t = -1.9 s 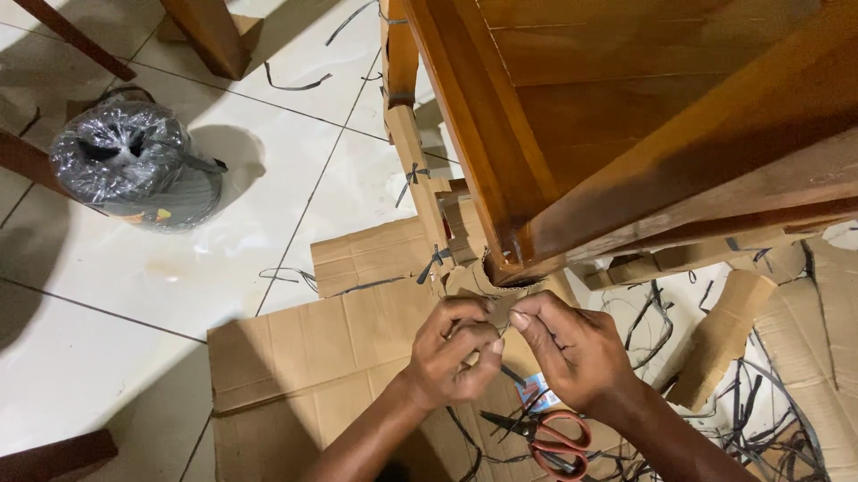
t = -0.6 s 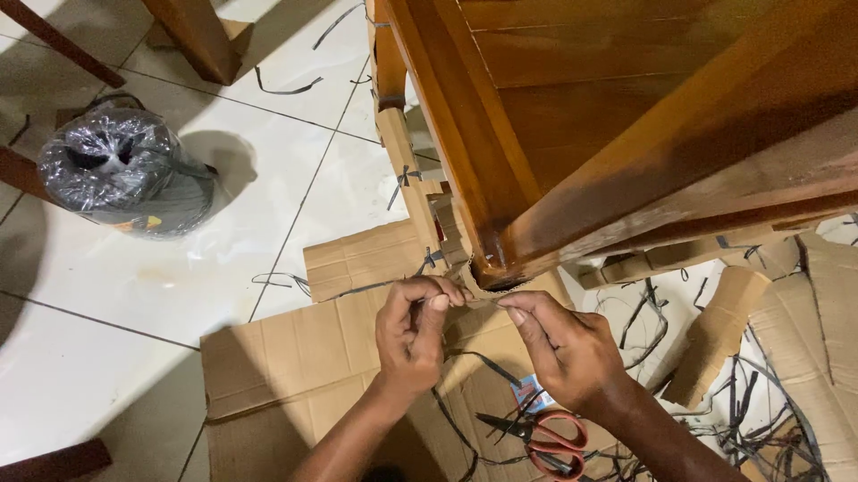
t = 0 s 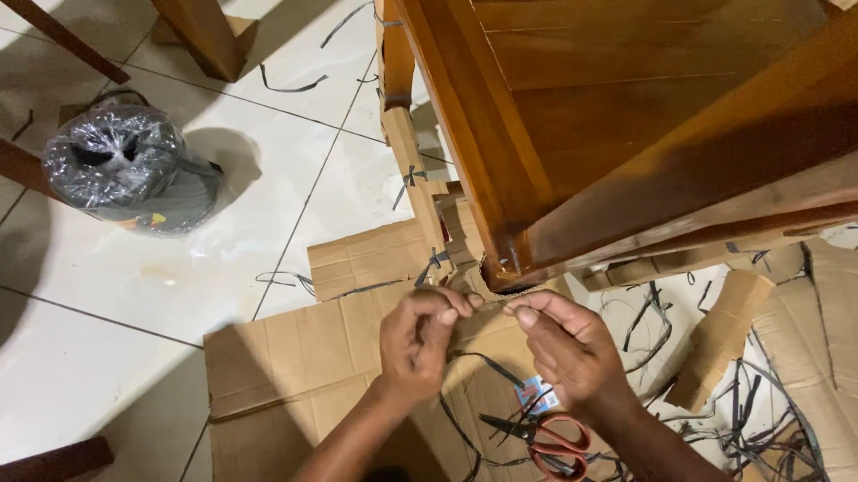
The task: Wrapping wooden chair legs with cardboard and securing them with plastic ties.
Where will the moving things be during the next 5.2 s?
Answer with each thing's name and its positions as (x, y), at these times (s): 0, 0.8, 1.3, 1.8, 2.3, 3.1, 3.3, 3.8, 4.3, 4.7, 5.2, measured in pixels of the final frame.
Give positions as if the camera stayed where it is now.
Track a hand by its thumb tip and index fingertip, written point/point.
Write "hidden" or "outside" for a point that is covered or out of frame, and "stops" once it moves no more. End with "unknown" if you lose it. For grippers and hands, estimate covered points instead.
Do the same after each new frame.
thin black plastic tie: (493, 303) (477, 312) (484, 304) (482, 308) (482, 306) (478, 304) (481, 303) (478, 308) (480, 306) (481, 311) (487, 309)
left hand: (454, 312)/(452, 312) (470, 319)/(468, 317) (481, 306)/(483, 304) (481, 309)/(478, 308) (483, 309)/(477, 308) (479, 306)/(476, 307) (479, 304)/(477, 301) (479, 315)/(477, 306) (472, 304)/(467, 297) (466, 302)/(463, 292) (463, 294)/(464, 290)
right hand: (525, 319)/(507, 316) (493, 323)/(489, 308) (502, 318)/(498, 305) (500, 318)/(502, 311) (502, 315)/(503, 308) (501, 312)/(498, 301) (498, 319)/(497, 305) (495, 329)/(492, 316) (508, 326)/(510, 315) (514, 336)/(514, 330) (521, 355)/(523, 350)

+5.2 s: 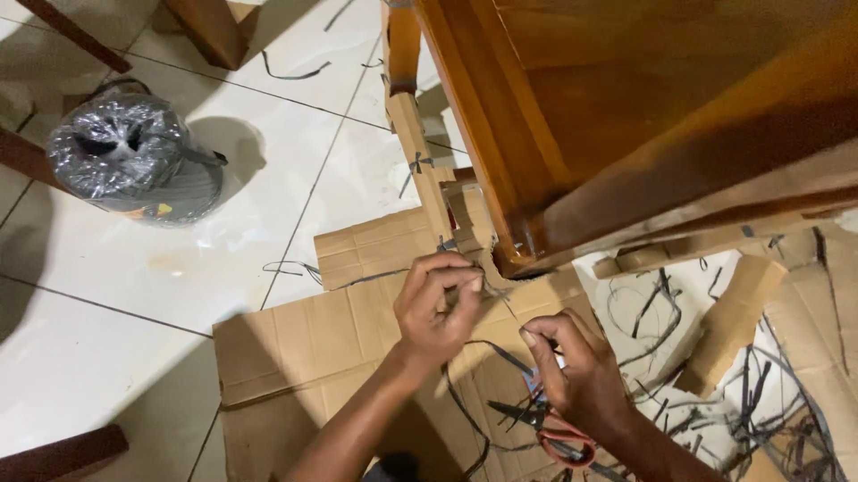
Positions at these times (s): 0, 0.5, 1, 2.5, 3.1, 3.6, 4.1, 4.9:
long black plastic strip: hidden hidden hidden hidden (615, 392) (615, 394) (603, 392) (639, 368)
curled cardboard sleeve: (491, 273) (476, 278) (478, 283) (463, 272) (487, 296) stops
left hand: (471, 279)/(471, 275) (484, 306)/(454, 259) (495, 312)/(482, 264) (465, 303)/(438, 272) (474, 336)/(455, 295) (462, 385)/(459, 359) (491, 431)/(490, 409) (497, 453)/(508, 429)
right hand: (528, 341)/(530, 336) (502, 324)/(511, 288) (490, 323)/(500, 323) (535, 419)/(531, 392) (624, 380)/(625, 362) (622, 365)/(629, 382) (614, 404)/(605, 383) (646, 385)/(652, 382)

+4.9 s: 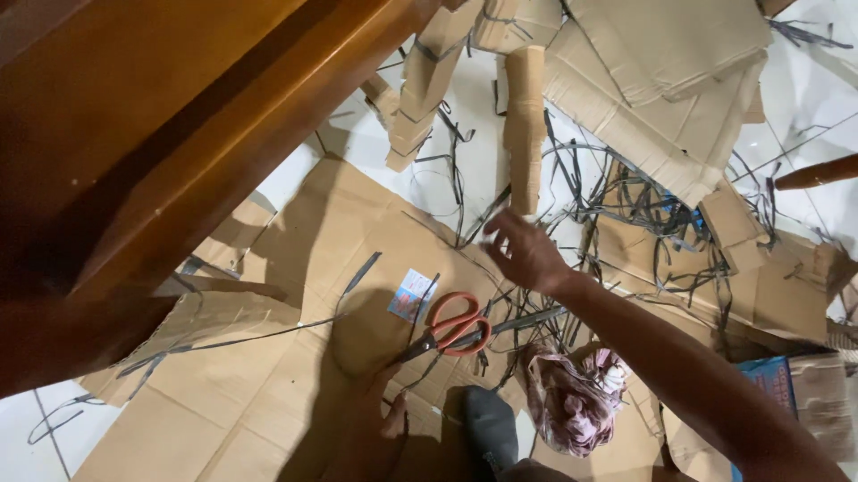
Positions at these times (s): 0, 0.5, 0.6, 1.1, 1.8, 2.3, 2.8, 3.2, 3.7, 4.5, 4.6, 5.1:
short black plastic tie: hidden (528, 277) (528, 270) (471, 286) (437, 343) (375, 266) (312, 232) hidden hidden hidden hidden hidden
long black plastic strip: (476, 230) (450, 243) stops
curled cardboard sleeve: (221, 319) (221, 319) (221, 319) (221, 319) (221, 319) (221, 319) (211, 269) (249, 244) (231, 251) (235, 262) (241, 256) (166, 286)
left hand: (404, 397)/(402, 368) (404, 399)/(402, 372) (406, 399)/(401, 372) (417, 377)/(416, 346) (357, 350)/(372, 349) (275, 328)/(242, 314) (277, 266)/(230, 256) (274, 261)/(240, 257) (277, 273)/(239, 257) (269, 281)/(190, 254) (244, 290)/(179, 271) (221, 293)/(191, 278)
right hand: (487, 243)/(490, 236) (534, 276)/(529, 266) (536, 257)/(532, 257) (494, 283)/(470, 289) (457, 360)/(435, 337) (372, 279)/(371, 274) (325, 250)/(310, 212) (333, 219)/(313, 210) (320, 253)/(295, 267) (299, 276)/(280, 258) (319, 264)/(315, 266) (379, 207)/(362, 210)

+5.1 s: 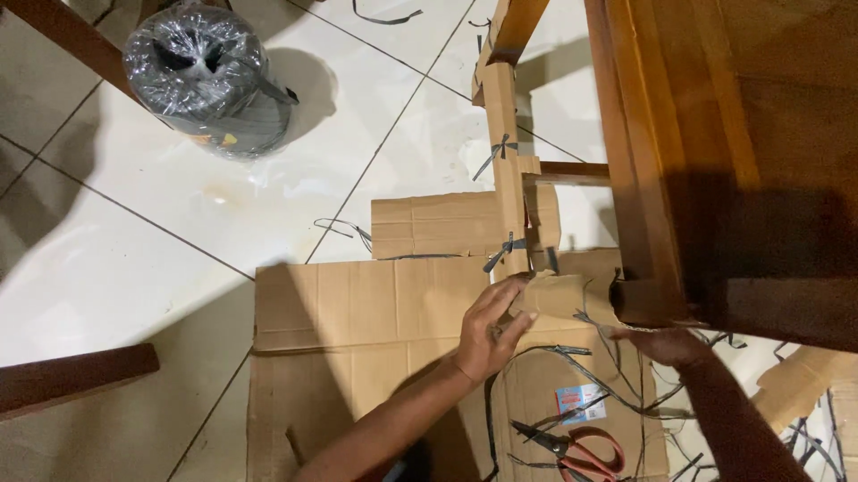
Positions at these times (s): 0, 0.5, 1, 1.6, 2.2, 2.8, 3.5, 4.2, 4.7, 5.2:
short black plastic tie: hidden (533, 274) (521, 319) (513, 319) (527, 320) (522, 313) (524, 318) (524, 326) (524, 331) (519, 323)
left hand: (537, 311)/(530, 283) (542, 313)/(530, 284) (546, 316)/(528, 286) (544, 311)/(530, 304) (539, 310)/(528, 306) (518, 315)/(514, 313) (520, 334)/(523, 337) (524, 357)/(526, 356) (509, 345)/(511, 348) (507, 312)/(523, 324)
right hand: (618, 332)/(600, 318) (543, 301)/(530, 267) (592, 307)/(559, 277) (577, 298)/(562, 288) (542, 337)/(536, 331) (530, 330)/(525, 327) (533, 332)/(532, 319) (523, 334)/(531, 328) (535, 342)/(534, 333) (542, 346)/(533, 327)

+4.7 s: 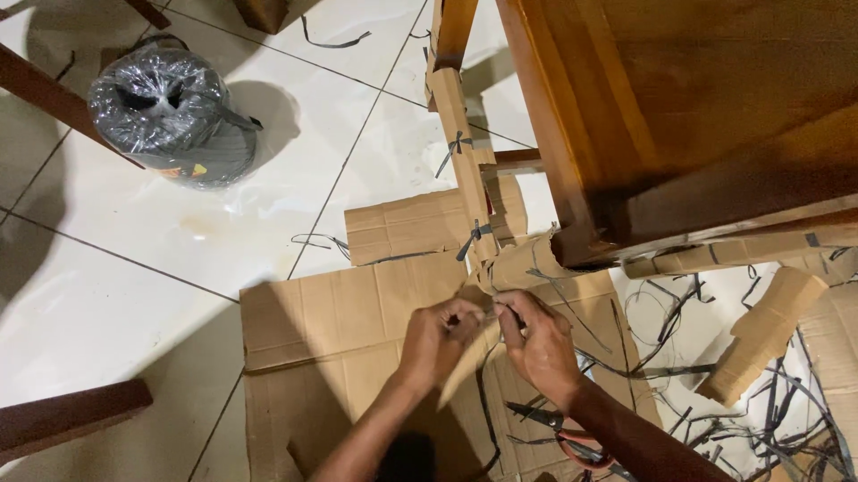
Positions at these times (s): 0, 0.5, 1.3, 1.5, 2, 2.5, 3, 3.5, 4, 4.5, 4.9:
short black plastic tie: (491, 305) (485, 300) (493, 294) (497, 298) (495, 284) (493, 288) (498, 290) (502, 285) (503, 297) (496, 293) (494, 288)
left hand: (479, 321)/(481, 323) (473, 290)/(489, 300) (493, 304)/(496, 298) (496, 315)/(497, 302) (474, 283)/(473, 292) (475, 281)/(481, 290) (469, 256)/(474, 265) (481, 278)/(488, 291) (490, 289)/(488, 292) (489, 289)/(482, 295) (488, 289)/(478, 292)
right hand: (501, 314)/(499, 306) (509, 318)/(499, 301) (509, 312)/(501, 298) (510, 314)/(505, 303) (516, 305)/(518, 305) (522, 316)/(506, 302) (522, 310)/(510, 310) (532, 311)/(517, 298) (515, 307)/(504, 292) (511, 314)/(508, 312) (506, 313)/(501, 308)

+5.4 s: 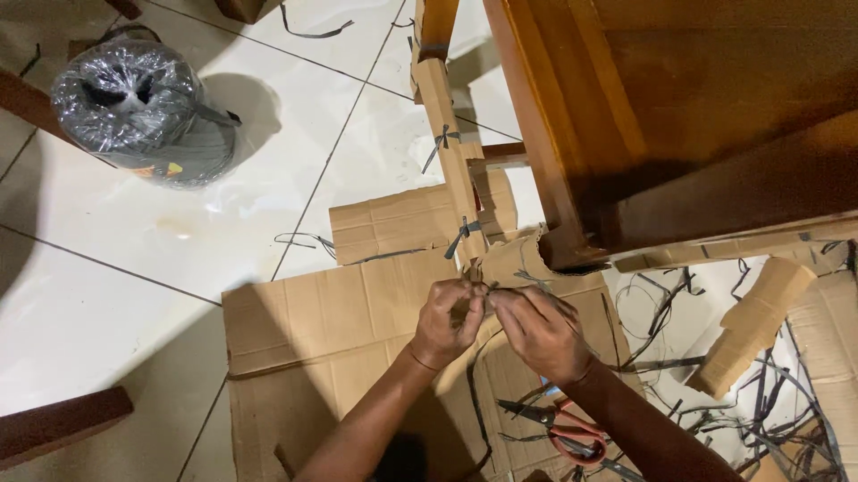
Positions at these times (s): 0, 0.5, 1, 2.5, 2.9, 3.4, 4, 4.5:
left hand: (480, 296)/(471, 288) (478, 293)/(467, 287) (482, 302)/(480, 293) (479, 288)/(483, 283) (471, 287)/(463, 278) (484, 300)/(469, 253) (484, 277)/(494, 267) (491, 293)/(495, 267)
right hand: (497, 295)/(494, 298) (490, 296)/(499, 303) (489, 298)/(488, 294) (501, 325)/(505, 323) (501, 336)/(499, 324) (491, 313)/(486, 297) (496, 312)/(492, 301) (539, 375)/(534, 366)

